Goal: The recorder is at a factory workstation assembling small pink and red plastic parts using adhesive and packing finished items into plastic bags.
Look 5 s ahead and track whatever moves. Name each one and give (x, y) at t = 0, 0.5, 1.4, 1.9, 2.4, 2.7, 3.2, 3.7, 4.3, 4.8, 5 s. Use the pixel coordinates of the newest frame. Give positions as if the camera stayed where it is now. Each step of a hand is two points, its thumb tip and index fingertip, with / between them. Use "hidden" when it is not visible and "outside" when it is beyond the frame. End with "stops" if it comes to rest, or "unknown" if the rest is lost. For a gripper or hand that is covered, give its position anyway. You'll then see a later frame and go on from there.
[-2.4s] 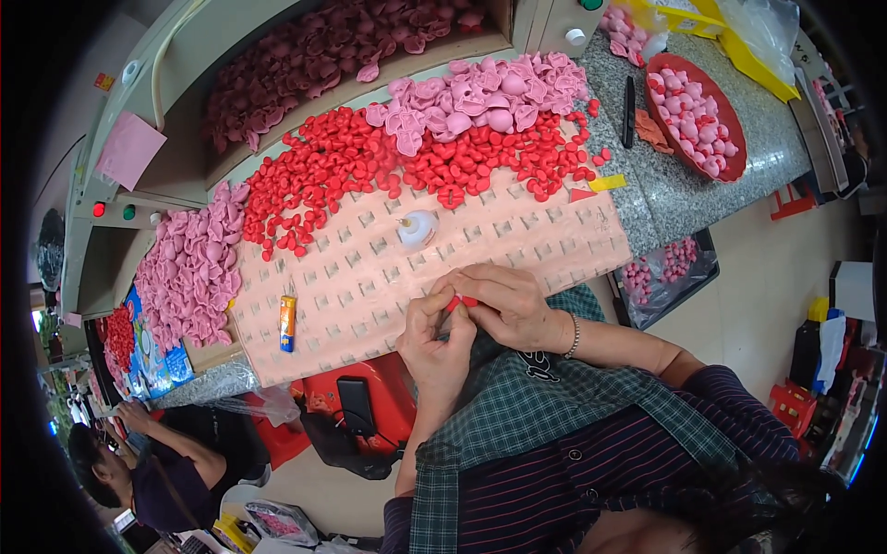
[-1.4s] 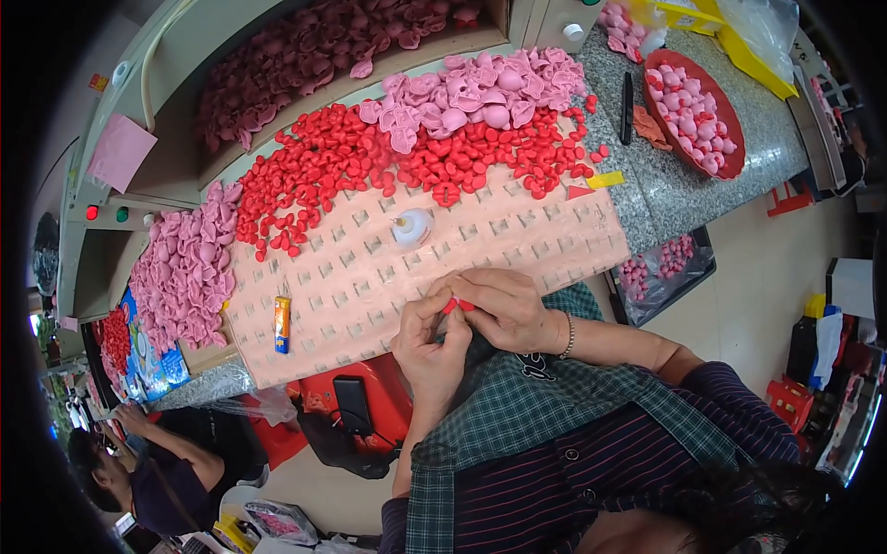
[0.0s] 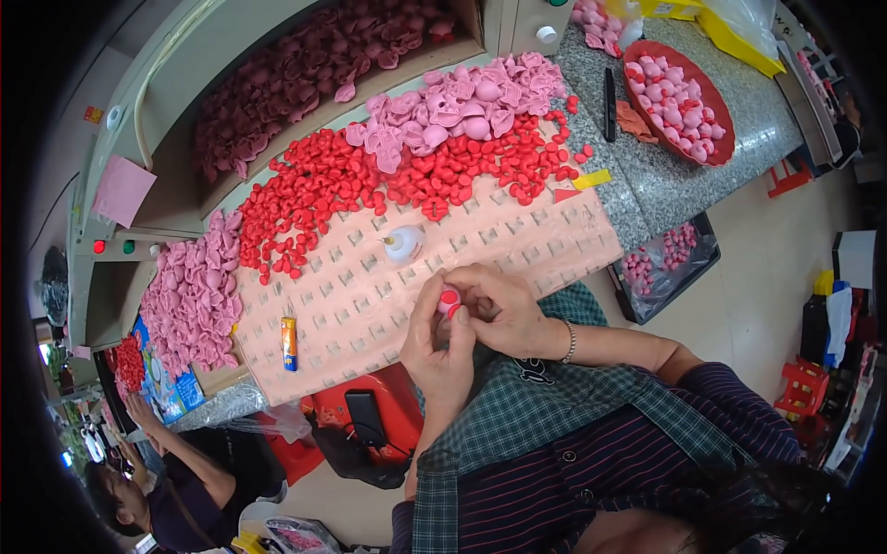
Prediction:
left hand: (458, 311)/(432, 280) (438, 318)/(431, 294) (452, 321)/(434, 301) (452, 324)/(437, 308) (431, 314)/(422, 299) (428, 317)/(421, 298) (438, 318)/(424, 294) (438, 319)/(430, 301) (439, 313)/(432, 297) (442, 317)/(435, 308) (444, 316)/(436, 308)
right hand: (456, 309)/(449, 280) (460, 312)/(442, 278) (460, 320)/(443, 293) (463, 318)/(446, 302) (455, 318)/(438, 290) (453, 314)/(437, 288) (454, 313)/(443, 286) (453, 319)/(435, 298) (460, 319)/(445, 288) stops

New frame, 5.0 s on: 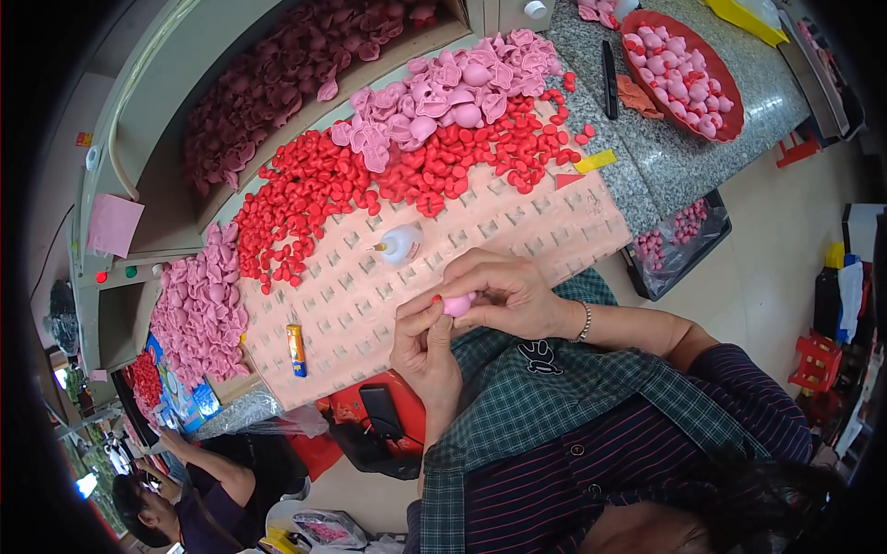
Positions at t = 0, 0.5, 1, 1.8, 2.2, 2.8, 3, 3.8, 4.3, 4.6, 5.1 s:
pink toy figure with red feet: (456, 303) (442, 306) (444, 303) (450, 298) (452, 292) (449, 290) (473, 266) hidden hidden hidden hidden
left hand: (448, 315)/(439, 308) (434, 317)/(423, 310) (436, 316)/(426, 313) (439, 313)/(433, 310) (446, 308)/(437, 304) (455, 308)/(437, 305) (432, 304)/(425, 295) (398, 317)/(410, 313) (368, 299)/(360, 293) (357, 291)/(353, 286) (327, 226)/(316, 227)
right hand: (460, 321)/(448, 294) (464, 312)/(442, 289) (464, 305)/(447, 295) (470, 295)/(453, 285) (468, 291)/(448, 275) (464, 290)/(438, 270) (484, 269)/(460, 246) (718, 61)/(728, 59) (450, 202)/(442, 186) (390, 172)/(376, 158) (424, 144)/(407, 129)

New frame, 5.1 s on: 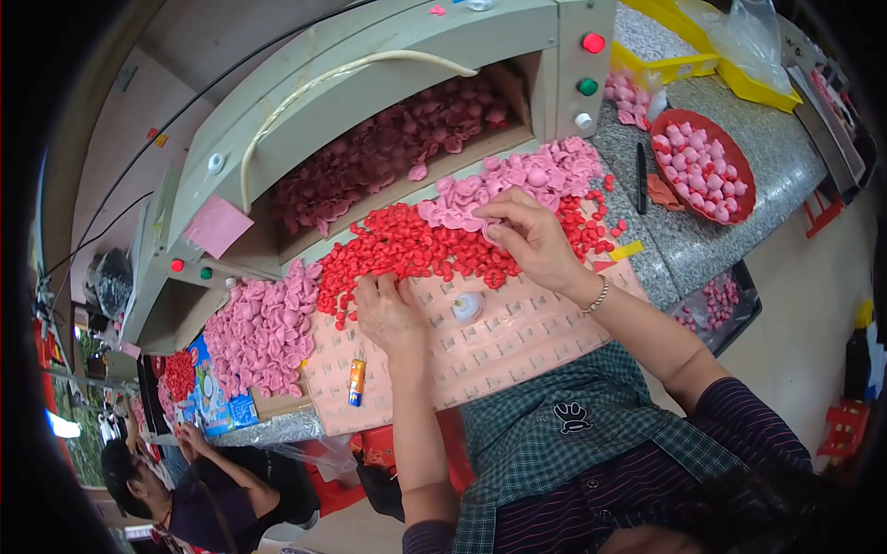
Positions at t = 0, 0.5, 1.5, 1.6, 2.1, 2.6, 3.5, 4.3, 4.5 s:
pink plastic half shell: (492, 229) (544, 315) (512, 337) (511, 341) (509, 350) (507, 351) (515, 341) (509, 360) (511, 351)
red plastic feet piece: hidden (415, 307) (502, 357) (501, 357) (499, 357) (497, 354) (503, 347) (498, 359) (499, 358)
left hand: (404, 283)/(394, 281) (413, 317)/(411, 301) (508, 362)/(500, 348) (503, 360)/(490, 344) (497, 358)/(493, 345) (496, 356)/(493, 345) (508, 356)/(498, 342) (496, 365)/(488, 344) (508, 366)/(488, 342)
right hand: (495, 228)/(484, 215) (548, 319)/(536, 308) (516, 342)/(509, 339) (516, 344)/(509, 339) (514, 354)/(514, 351) (515, 354)/(512, 345) (523, 348)/(508, 347) (517, 358)/(506, 347) (522, 365)/(506, 343)

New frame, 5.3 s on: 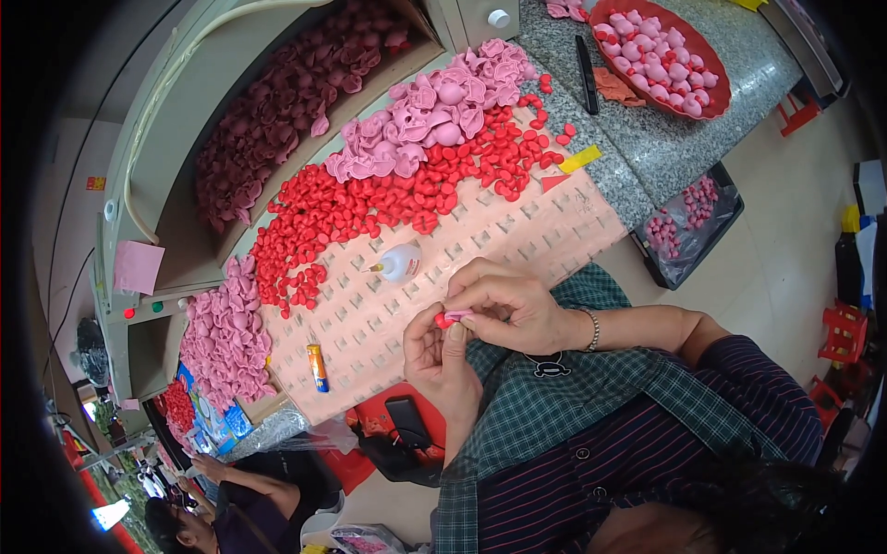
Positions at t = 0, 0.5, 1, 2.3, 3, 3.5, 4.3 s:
pink plastic half shell: (457, 316) (455, 316) (454, 315) (463, 310) (465, 304) (495, 245) (493, 227)
red plastic feet piece: (443, 321) (441, 322) (445, 323) (457, 322) (460, 320) (495, 260) (497, 241)
left hand: (459, 326)/(434, 305) (447, 325)/(435, 307) (435, 325)/(431, 308) (434, 317)/(445, 302) (450, 324)/(436, 305) (407, 302)/(385, 298) (408, 296)/(389, 294)
right hand: (467, 319)/(455, 311) (464, 319)/(454, 312) (473, 329)/(441, 305) (472, 323)/(447, 295) (473, 313)/(446, 288) (499, 253)/(471, 234) (504, 225)/(474, 205)

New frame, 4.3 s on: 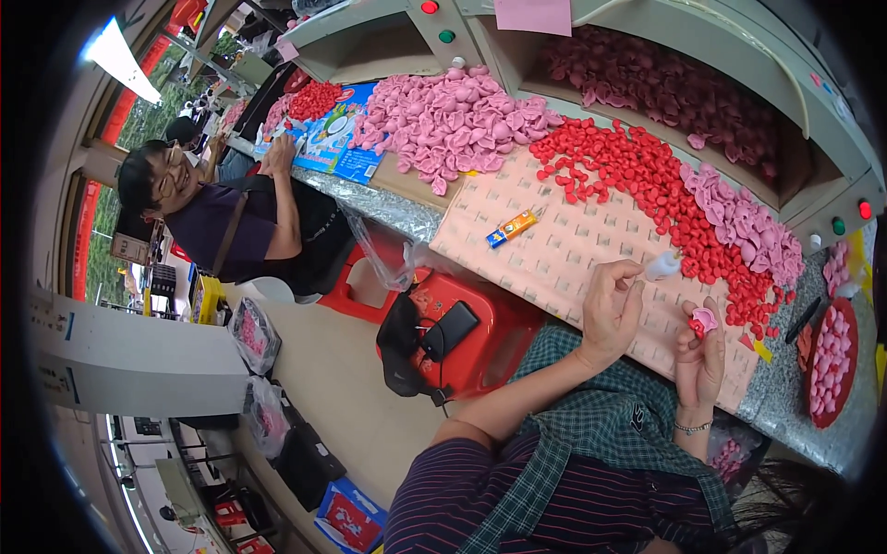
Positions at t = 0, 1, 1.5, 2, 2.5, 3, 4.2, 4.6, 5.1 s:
pink plastic half shell: (704, 320) (703, 323) (761, 370) (743, 390) (748, 391) (752, 391) (753, 369) stops
red plastic feet piece: (696, 328) (695, 334) (752, 379) hidden hidden hidden (746, 377) stops
left hand: (638, 284)/(636, 268) (616, 286)/(607, 273) unknown
right hand: (714, 328)/(709, 296) (708, 335)/(705, 305) (761, 378)/(765, 355) (748, 394)/(758, 362) (745, 412)/(756, 382) (749, 403)/(757, 370) (751, 378)/(757, 353) stops

